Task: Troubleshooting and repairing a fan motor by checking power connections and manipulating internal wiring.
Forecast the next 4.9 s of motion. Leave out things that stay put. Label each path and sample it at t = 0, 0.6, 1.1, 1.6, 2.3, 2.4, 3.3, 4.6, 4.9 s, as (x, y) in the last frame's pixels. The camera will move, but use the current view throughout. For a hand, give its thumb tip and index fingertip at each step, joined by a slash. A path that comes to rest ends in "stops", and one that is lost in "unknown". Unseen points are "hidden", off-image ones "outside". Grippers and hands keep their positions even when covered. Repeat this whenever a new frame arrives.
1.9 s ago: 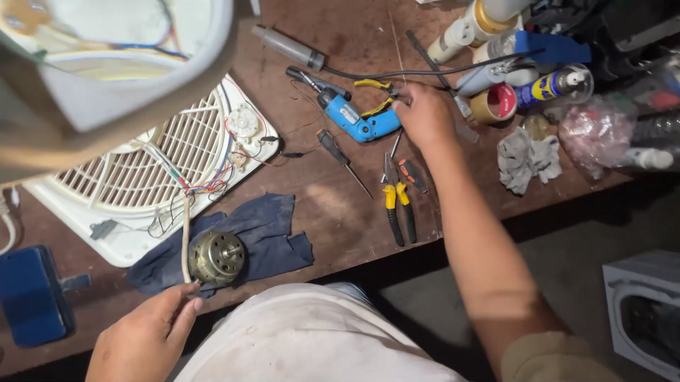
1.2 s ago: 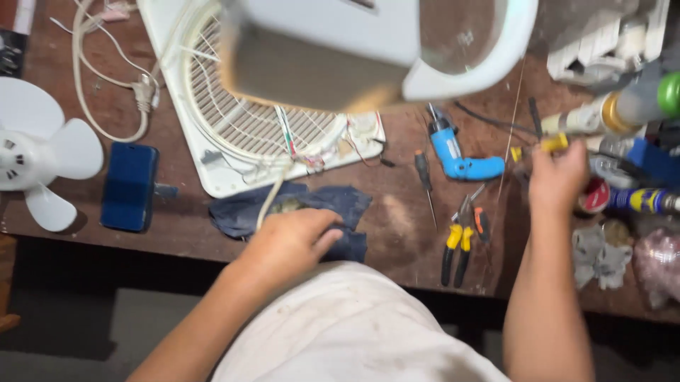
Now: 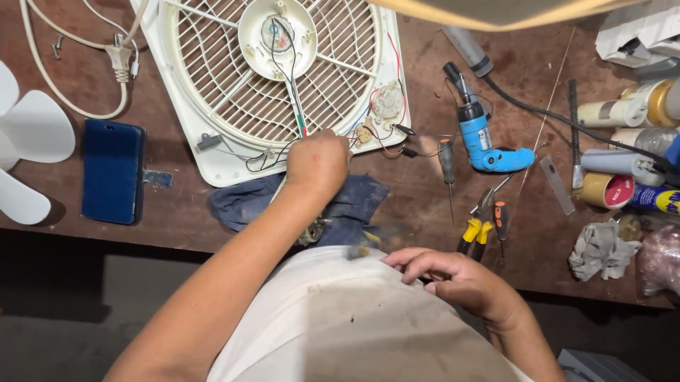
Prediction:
small yellow-and-black wire cutters: (368, 246) (378, 199) (401, 232) (374, 216) (369, 164) (368, 163) (372, 183) (361, 159) (360, 158)
bundle of thin colored fan wires: (331, 146) (323, 151) (336, 140) (340, 139) stops
left hand: (340, 151)/(335, 154) (326, 165)/(328, 160) (340, 144)/(339, 153) (347, 151)/(341, 150) (348, 149)/(340, 151) (348, 149)/(342, 151) (345, 154)/(346, 149) (338, 149)/(346, 149) (340, 145)/(347, 149)
right hand: (424, 289)/(403, 283) (377, 213)/(395, 218) (419, 248)/(421, 232) (376, 228)/(364, 203) (370, 162)/(366, 162) (370, 163)/(365, 162) (380, 170)/(376, 169) (352, 167)/(365, 153) (352, 166)/(365, 150)

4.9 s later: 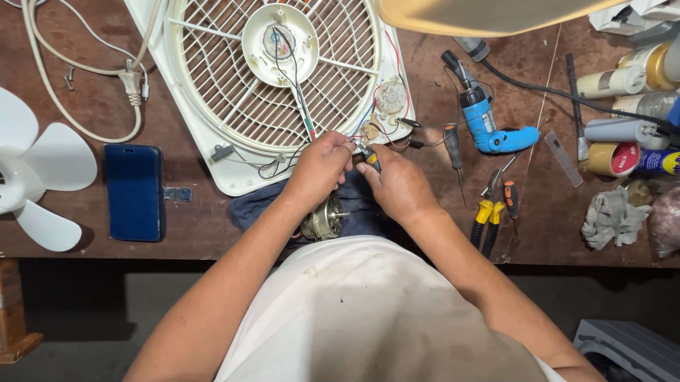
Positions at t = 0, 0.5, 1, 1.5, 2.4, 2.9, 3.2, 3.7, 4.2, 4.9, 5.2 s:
small yellow-and-black wire cutters: (369, 157) (372, 156) (378, 142) (491, 76) (405, 198) (420, 198) stops
round metal fan motor: (324, 219) (324, 219) (324, 219) (324, 219) (306, 213) (293, 217) (307, 225) stops
bundle of thin colored fan wires: (352, 142) (356, 142) (355, 132) (326, 145) (325, 157) (327, 164) (329, 154) (334, 146) (330, 156) (328, 153) (331, 149)
left hand: (348, 146)/(354, 149) (354, 145)/(357, 151) (353, 138)/(353, 139) (328, 147)/(324, 153) (350, 190)/(351, 187) (342, 193)/(344, 199) (332, 176)/(334, 164) (346, 172)/(343, 152) (355, 176)/(350, 179) (350, 172)/(346, 177) (347, 174)/(343, 173)
right hand: (361, 165)/(372, 149) (368, 167)/(376, 147) (375, 153)/(395, 142) (490, 67)/(480, 78) (394, 212)/(412, 177) (356, 194)/(355, 192) (361, 193)/(358, 192) (365, 182)/(364, 179) (364, 176)/(363, 176) (364, 170)/(363, 170) (382, 175)/(380, 177)

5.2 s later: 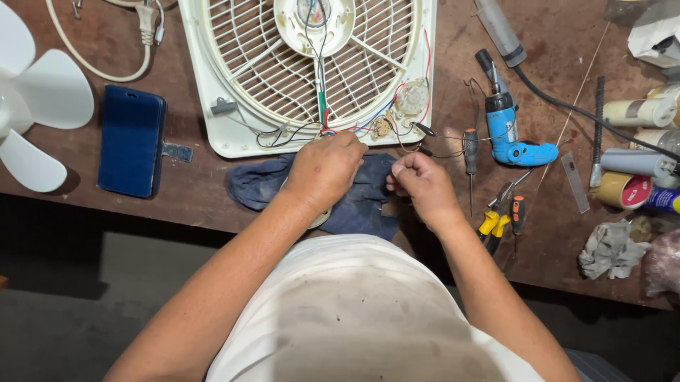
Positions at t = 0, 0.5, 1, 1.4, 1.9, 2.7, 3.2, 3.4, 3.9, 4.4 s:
cream power cord with plug: (147, 20) (147, 20) (147, 20) (147, 20) (147, 20) (147, 20) (150, 23) (159, 25) outside outside
left hand: (360, 160)/(357, 158) (358, 158)/(357, 151) (262, 199)/(258, 186) (252, 242)/(250, 231) (227, 204)/(228, 195) (145, 162)/(159, 155) (158, 39)/(145, 34) (156, 39)/(147, 41) outside/(72, 7) unknown
right hand: (395, 168)/(392, 170) (395, 193)/(392, 191) (412, 203)/(407, 200) (384, 195)/(382, 181) (387, 194)/(384, 181) (382, 151)/(387, 146) (376, 149)/(382, 140) (373, 154)/(379, 145) (303, 134)/(299, 129) outside

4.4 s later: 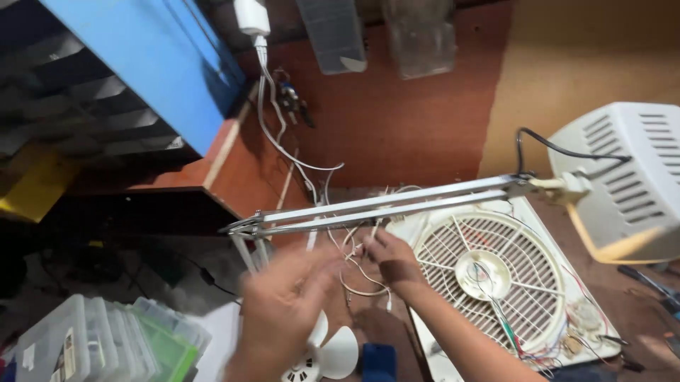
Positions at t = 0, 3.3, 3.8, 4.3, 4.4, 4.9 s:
cream power cord with plug: (363, 244) (342, 296) stops
right hand: (362, 239)/(362, 241) (567, 375)/(564, 362) (571, 377)/(569, 363) stops

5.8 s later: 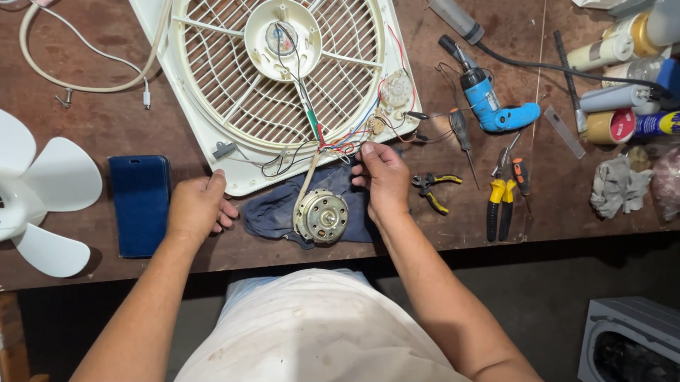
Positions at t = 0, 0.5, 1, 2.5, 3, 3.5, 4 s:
right hand: (366, 147)/(363, 146) (359, 143)/(358, 144) (359, 137)/(359, 147) (359, 139)/(358, 150) (360, 147)/(358, 156) (360, 147)/(358, 156) (364, 133)/(363, 144)

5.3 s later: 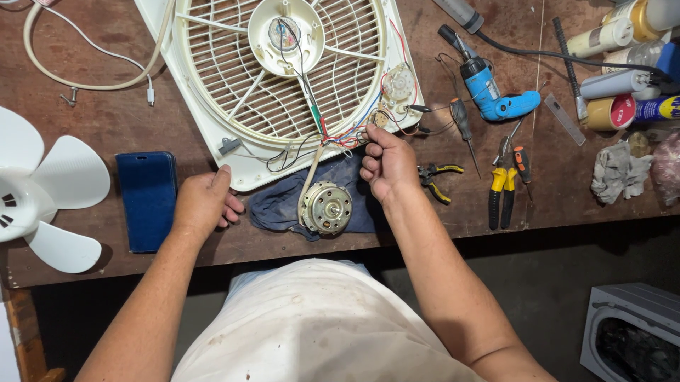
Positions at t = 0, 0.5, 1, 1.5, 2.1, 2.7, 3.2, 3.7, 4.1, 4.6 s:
right hand: (367, 124)/(365, 135) (368, 123)/(366, 134) (370, 123)/(367, 133) (365, 134)/(363, 145) (365, 131)/(364, 141) (366, 138)/(365, 148) (365, 139)/(364, 148) (373, 144)/(372, 150) (418, 138)/(413, 142) (399, 130)/(396, 131)

